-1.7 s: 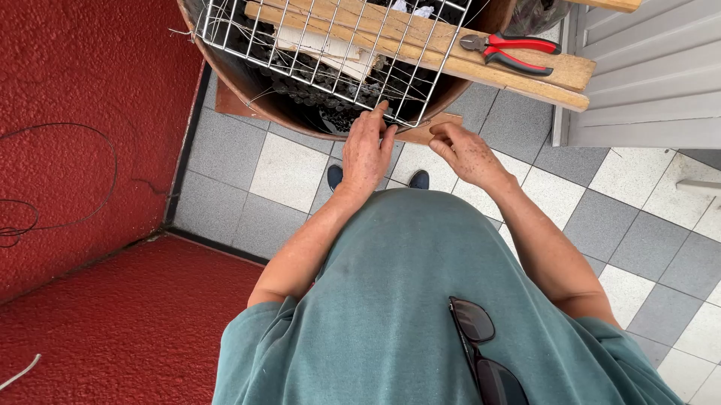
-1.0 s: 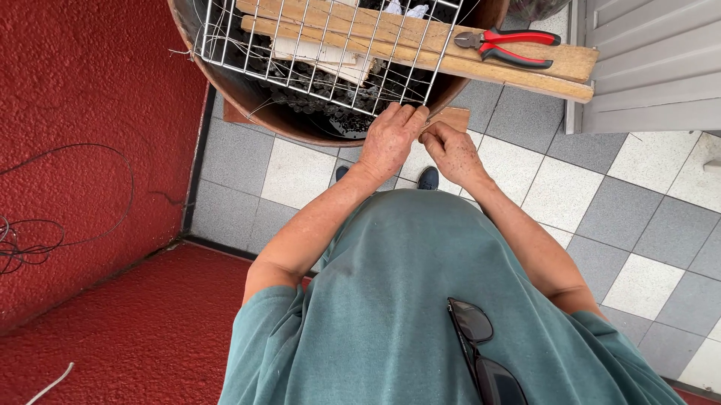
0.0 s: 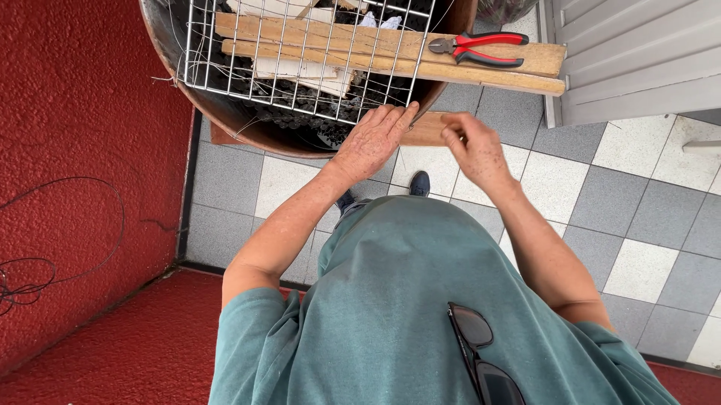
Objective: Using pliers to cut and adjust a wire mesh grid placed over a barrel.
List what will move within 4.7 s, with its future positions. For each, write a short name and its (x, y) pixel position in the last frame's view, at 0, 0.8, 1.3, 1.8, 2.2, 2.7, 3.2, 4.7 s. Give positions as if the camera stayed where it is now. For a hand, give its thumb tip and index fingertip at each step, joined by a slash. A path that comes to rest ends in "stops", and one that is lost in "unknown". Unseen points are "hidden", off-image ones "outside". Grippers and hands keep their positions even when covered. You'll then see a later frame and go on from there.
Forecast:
red and black cutting pliers: (467, 47) (463, 60) (447, 161) (430, 166) (431, 161) (441, 153) (447, 157) (442, 142)
left hand: (390, 136)/(413, 100) (405, 150)/(415, 118) (404, 149)/(413, 116) (401, 144)/(421, 104) (404, 139)/(423, 113) (438, 115)/(433, 111) (434, 109)/(432, 106) (426, 96)/(423, 102)
right hand: (442, 134)/(445, 123) (473, 97)/(486, 49) (447, 171)/(471, 160) (433, 173)/(442, 172) (432, 168)/(441, 169) (435, 162)/(444, 165) (443, 156)/(441, 164) (446, 165)/(452, 126)

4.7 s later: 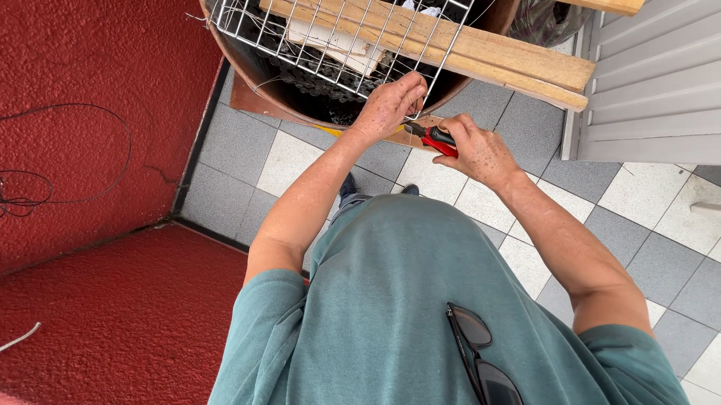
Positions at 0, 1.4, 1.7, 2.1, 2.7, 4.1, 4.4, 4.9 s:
red and black cutting pliers: (434, 136) (432, 133) (431, 133) (433, 131) (434, 130) (444, 117) stops
left hand: (425, 89)/(421, 96) (426, 89)/(420, 96) (428, 87)/(422, 96) (429, 87)/(423, 96) (430, 87)/(422, 95) (408, 110)/(418, 95) (411, 107)/(414, 96) (416, 95)/(415, 91)
right hand: (435, 164)/(447, 126) (438, 146)/(442, 120) (436, 152)/(445, 122) (438, 147)/(444, 116) (438, 147)/(448, 117) (442, 123)/(445, 132) (445, 125)/(445, 126) (446, 139)/(455, 117)

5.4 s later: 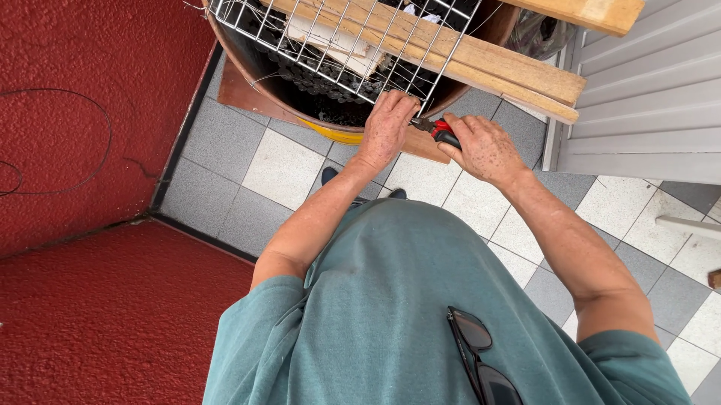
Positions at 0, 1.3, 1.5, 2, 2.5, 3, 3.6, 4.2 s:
red and black cutting pliers: (442, 130) (445, 119) (447, 111) (451, 109) (456, 107) (456, 106) (456, 125) (441, 148)
left hand: (416, 110)/(417, 101) (399, 130)/(410, 110) (405, 133)/(415, 113) (415, 149)/(422, 136) (417, 151)/(422, 141) (416, 146)/(422, 135) (408, 138)/(418, 128) (397, 150)/(416, 133)
right hand: (440, 147)/(450, 117) (439, 127)/(446, 120) (443, 120)/(451, 109) (445, 112)/(459, 114) (441, 102)/(476, 116) (457, 125)/(468, 110) (462, 149)/(472, 135) (445, 148)/(434, 154)

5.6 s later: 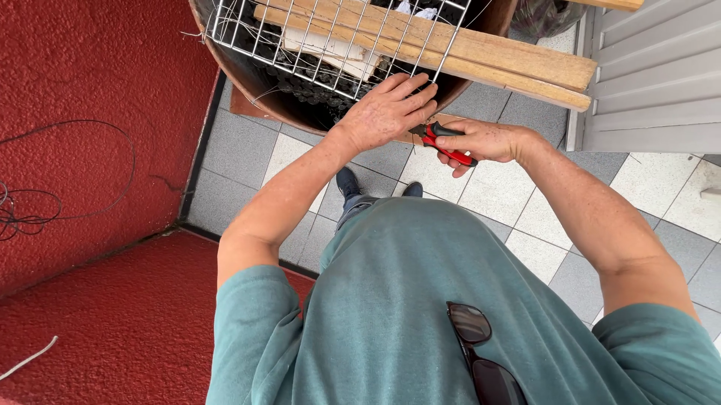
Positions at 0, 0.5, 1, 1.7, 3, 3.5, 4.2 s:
red and black cutting pliers: (439, 137) (437, 136) (438, 145) (433, 143) (428, 177) (416, 171) (405, 170)
left hand: (415, 137)/(434, 102) (407, 119)/(424, 101) (412, 124)/(418, 121) (411, 122)/(418, 119) (414, 127)/(419, 120) (414, 126)/(421, 121) (407, 137)/(424, 135)
right hand: (434, 137)/(426, 138) (435, 140)/(446, 156) (438, 162)/(444, 155) (449, 153)/(453, 146) (434, 179)/(415, 182) (409, 177)/(402, 176) (390, 175)/(394, 185)

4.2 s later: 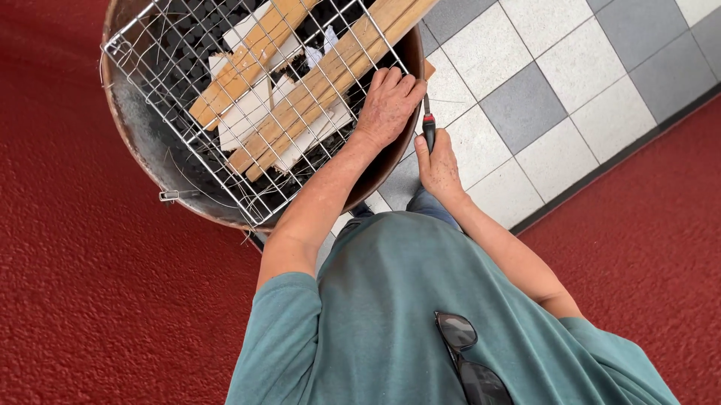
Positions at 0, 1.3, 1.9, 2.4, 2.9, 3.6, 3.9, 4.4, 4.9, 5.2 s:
red and black cutting pliers: (428, 124) (419, 129) (424, 130) (431, 130) (438, 117) (447, 115) (436, 115) (434, 119) (439, 121) (442, 117)
left hand: (407, 97)/(420, 83) (409, 110)/(414, 101) (409, 111)/(415, 102) (411, 104)/(411, 102) (414, 110)/(410, 82) (402, 106)/(408, 97) (401, 107)/(406, 99) (405, 109)/(410, 100) (402, 113)/(408, 95) (405, 116)/(410, 101)
right hand: (418, 138)/(429, 143) (421, 126)/(411, 134) (437, 121)/(413, 138) (437, 128)/(419, 134) (450, 101)/(429, 122) (441, 124)/(451, 131) (443, 116)/(441, 129) (439, 129)/(424, 127) (446, 125)/(433, 131) (448, 119)/(435, 128)

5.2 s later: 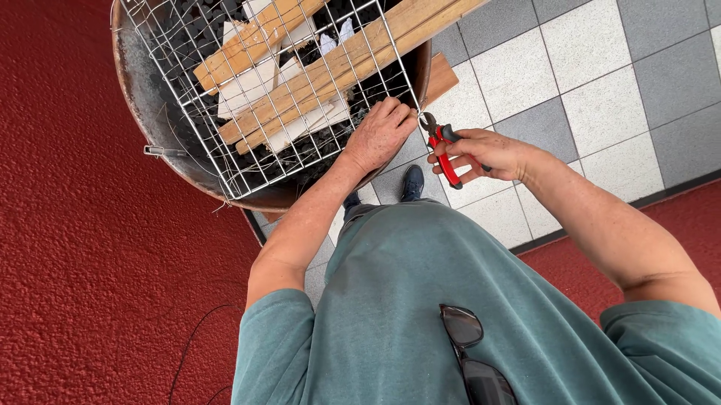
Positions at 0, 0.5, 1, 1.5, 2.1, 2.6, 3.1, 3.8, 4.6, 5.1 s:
red and black cutting pliers: (442, 141) (439, 138) (435, 143) (437, 146) (444, 137) (444, 133) (442, 133) (459, 142) (473, 156) (455, 147)
left hand: (406, 133)/(413, 119) (405, 133)/(413, 123) (406, 135)/(415, 126) (407, 135)/(415, 127) (420, 137)/(416, 126) (424, 144)/(415, 131) (427, 106)/(432, 89) (438, 126)/(474, 106) (453, 135)/(455, 133) (442, 113)/(478, 93)
right hand: (447, 144)/(434, 150) (442, 143)/(434, 144) (436, 146)/(429, 151) (435, 150)/(435, 150) (442, 149)/(456, 145) (449, 149)/(461, 138) (453, 152)/(459, 141) (459, 155)/(470, 136) (478, 151)/(453, 155) (460, 151)/(438, 146)

